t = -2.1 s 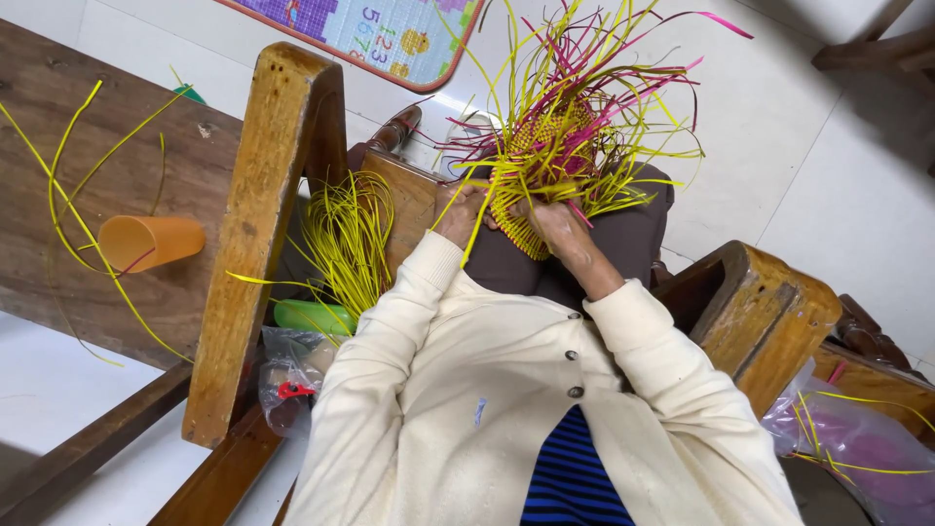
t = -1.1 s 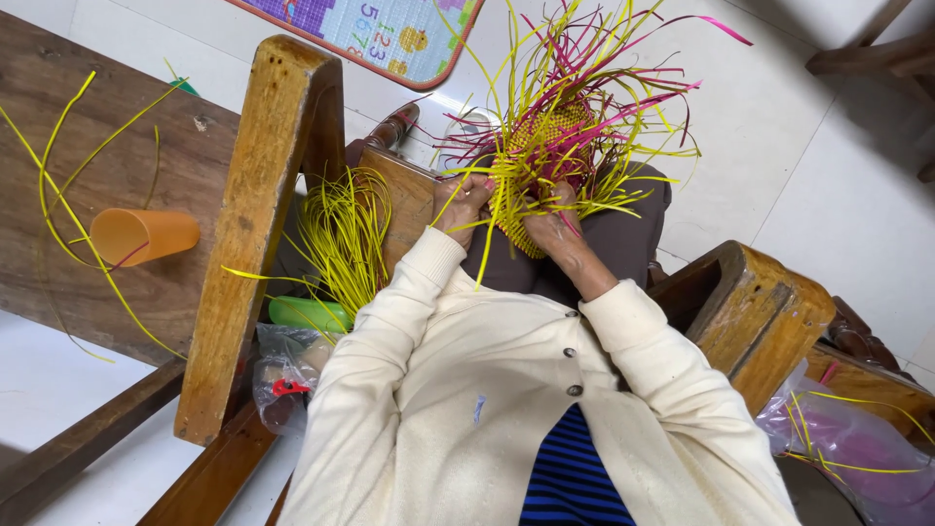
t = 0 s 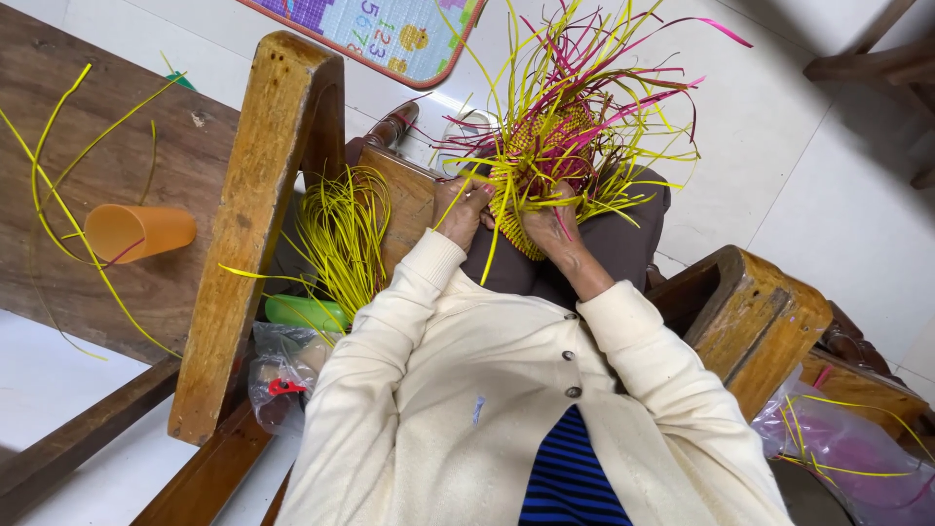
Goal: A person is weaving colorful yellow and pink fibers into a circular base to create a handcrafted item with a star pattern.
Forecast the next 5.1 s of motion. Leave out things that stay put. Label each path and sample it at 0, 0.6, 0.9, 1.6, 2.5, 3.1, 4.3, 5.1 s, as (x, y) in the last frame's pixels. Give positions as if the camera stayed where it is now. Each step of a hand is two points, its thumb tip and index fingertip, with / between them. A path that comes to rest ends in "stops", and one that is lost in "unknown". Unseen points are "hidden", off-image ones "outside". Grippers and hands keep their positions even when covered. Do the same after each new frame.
right hand: (550, 195)/(540, 179) (509, 195)/(511, 186) (515, 191)/(513, 184) (527, 198)/(518, 187) (523, 201)/(532, 192) (499, 184)/(521, 177) (526, 191)/(529, 180) (513, 201)/(512, 208)

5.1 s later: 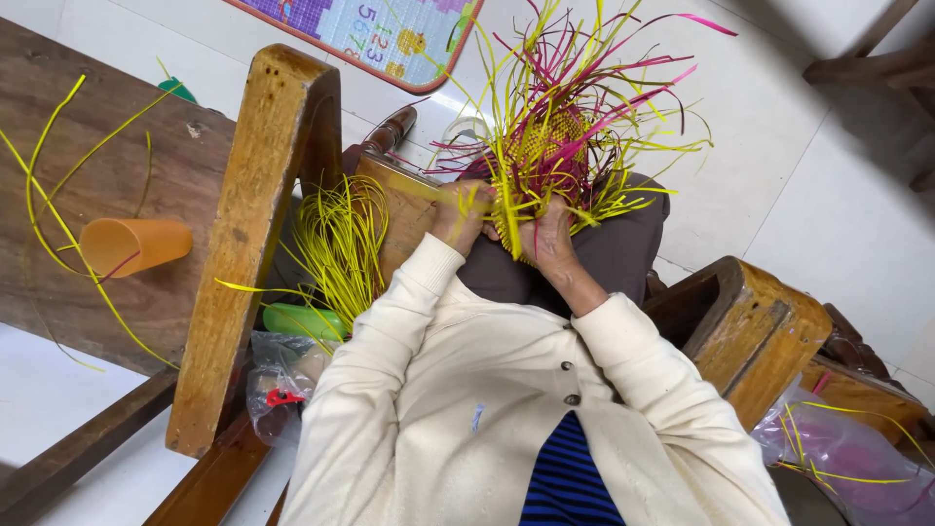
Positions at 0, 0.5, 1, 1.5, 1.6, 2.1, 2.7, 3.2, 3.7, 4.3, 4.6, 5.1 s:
left hand: (495, 195)/(502, 197) (492, 192)/(498, 198) (494, 191)/(501, 201) (494, 188)/(500, 198) (492, 187)/(498, 197) (475, 193)/(482, 191) (484, 218)/(483, 211) (488, 219)/(489, 212) (487, 207)/(494, 216) (490, 199)/(496, 206) stops
right hand: (512, 206)/(512, 212) (515, 204)/(511, 201) (521, 201)/(513, 194) (528, 202)/(517, 193) (527, 200)/(519, 192) (517, 161)/(535, 163) (524, 227)/(553, 188) (522, 214)/(534, 179) (511, 217)/(513, 201) (511, 218)/(512, 209) (523, 218)/(524, 215) (501, 200)/(516, 197)

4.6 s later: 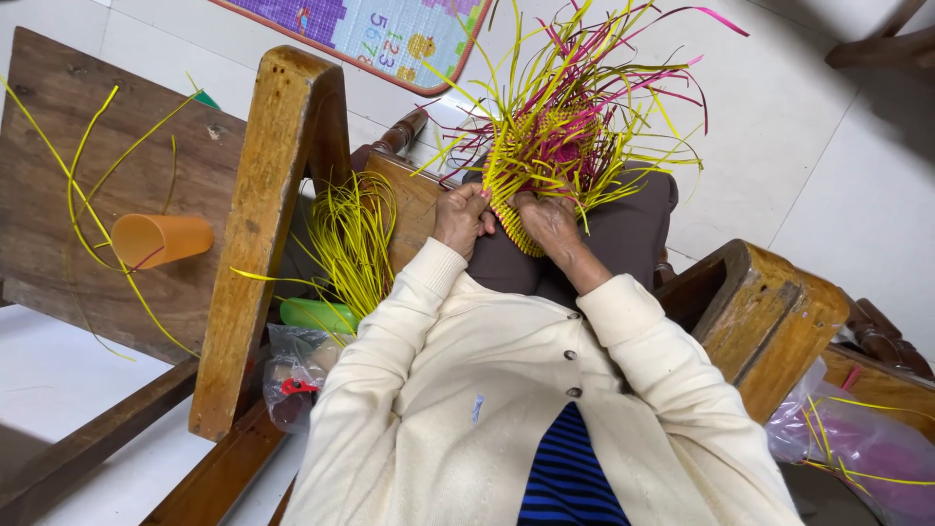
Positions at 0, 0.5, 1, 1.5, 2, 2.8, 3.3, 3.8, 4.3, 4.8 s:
yellow and pink woven fiber piece: (545, 156) (545, 158) (542, 156) (543, 159) (549, 157) (525, 166) (525, 172) (529, 172) (533, 168) (531, 149)
left hand: (488, 189)/(495, 195) (490, 191)/(494, 197) (487, 191)/(493, 196) (491, 204)/(484, 187) (496, 183)/(493, 163) (443, 167)/(463, 164) (480, 212)/(459, 172) (482, 168)/(482, 150) (495, 188)/(491, 166) (516, 218)/(510, 197)
right hand: (523, 205)/(525, 203) (499, 186)/(515, 185) (524, 201)/(529, 198) (505, 170)/(527, 179) (541, 177)/(591, 137) (493, 180)/(515, 138) (495, 183)/(511, 144) (495, 191)/(511, 150) (501, 199)/(518, 141) (524, 177)/(550, 132)

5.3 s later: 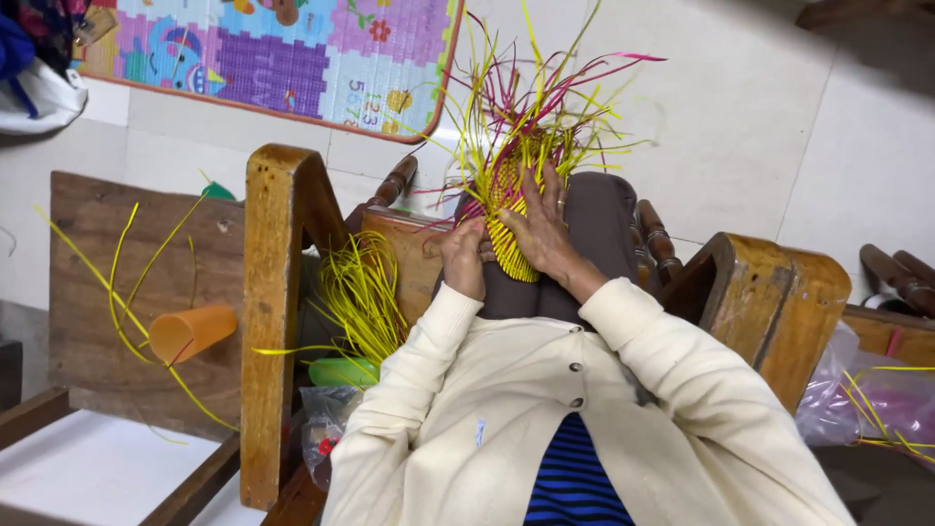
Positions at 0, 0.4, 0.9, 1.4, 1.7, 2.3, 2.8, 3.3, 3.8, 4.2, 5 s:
yellow and pink woven fiber piece: (519, 186) (530, 185) (529, 179) (531, 183) (532, 184) (530, 171) stops
left hand: (480, 224)/(491, 219) (507, 225)/(509, 217) (505, 214)/(508, 208) (507, 212)/(503, 207) (504, 213)/(501, 209) (503, 213)/(502, 202) (503, 210)/(497, 202) (496, 207)/(489, 200) (496, 209)/(503, 218) (493, 210)/(499, 207) (496, 205)/(503, 209)
right hand: (501, 213)/(523, 167) (532, 202)/(541, 167) (513, 240)/(508, 233) (568, 264)/(559, 252) (589, 235)/(579, 208) (510, 207)/(506, 202) (507, 209)/(500, 199) (483, 224)/(488, 231) (513, 209)/(503, 199) (498, 207)/(498, 208) (517, 178)/(529, 184)

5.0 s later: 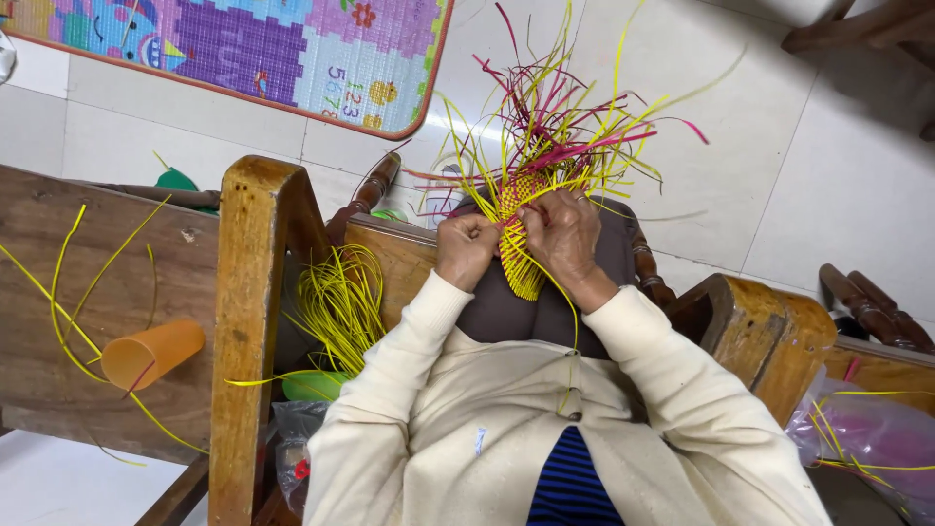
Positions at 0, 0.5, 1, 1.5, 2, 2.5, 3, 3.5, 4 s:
right hand: (523, 208)/(535, 215) (506, 225)/(497, 217) (504, 231)/(498, 222) (503, 224)/(500, 223) (501, 223)/(498, 225) (506, 221)/(493, 215) (548, 191)/(545, 193) (557, 230)/(541, 202) (515, 234)/(498, 210)

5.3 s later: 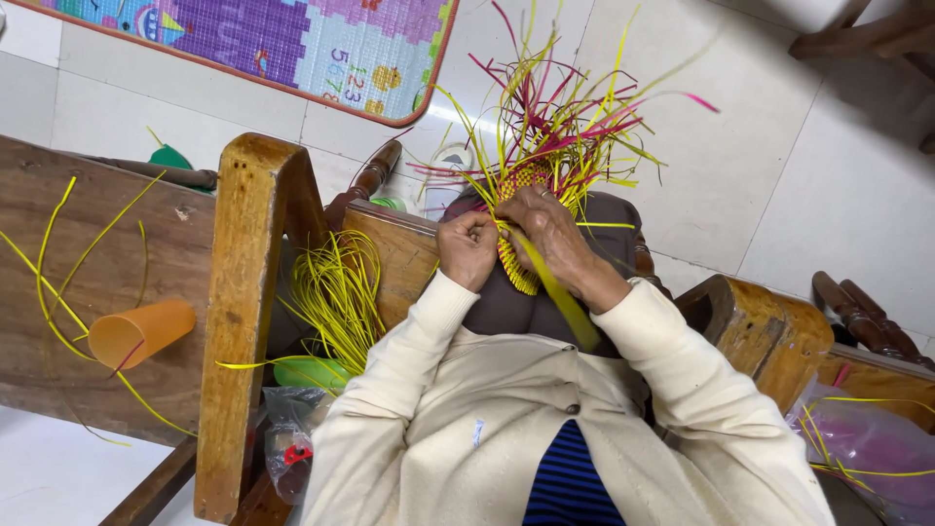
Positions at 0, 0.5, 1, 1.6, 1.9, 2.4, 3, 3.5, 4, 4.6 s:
yellow and pink woven fiber piece: (529, 194) (530, 195) (532, 196) (539, 195) (540, 197) (539, 199) (537, 203) (524, 233) (492, 246) (486, 250)
left hand: (491, 228)/(499, 223) (498, 221)/(506, 220) (493, 227)/(497, 220) (498, 222)/(506, 226) (497, 228)/(506, 232) (500, 223)/(503, 231) (509, 233)/(506, 236) (493, 263)/(491, 265) (445, 276)/(441, 278) (413, 284)/(412, 290)
right hand: (508, 225)/(495, 214) (510, 223)/(500, 229) (503, 212)/(499, 209) (527, 247)/(531, 247) (518, 222)/(514, 230) (511, 209)/(522, 200) (521, 258)/(522, 248) (516, 280)/(524, 276) (478, 313)/(470, 295) (464, 344)/(439, 296)

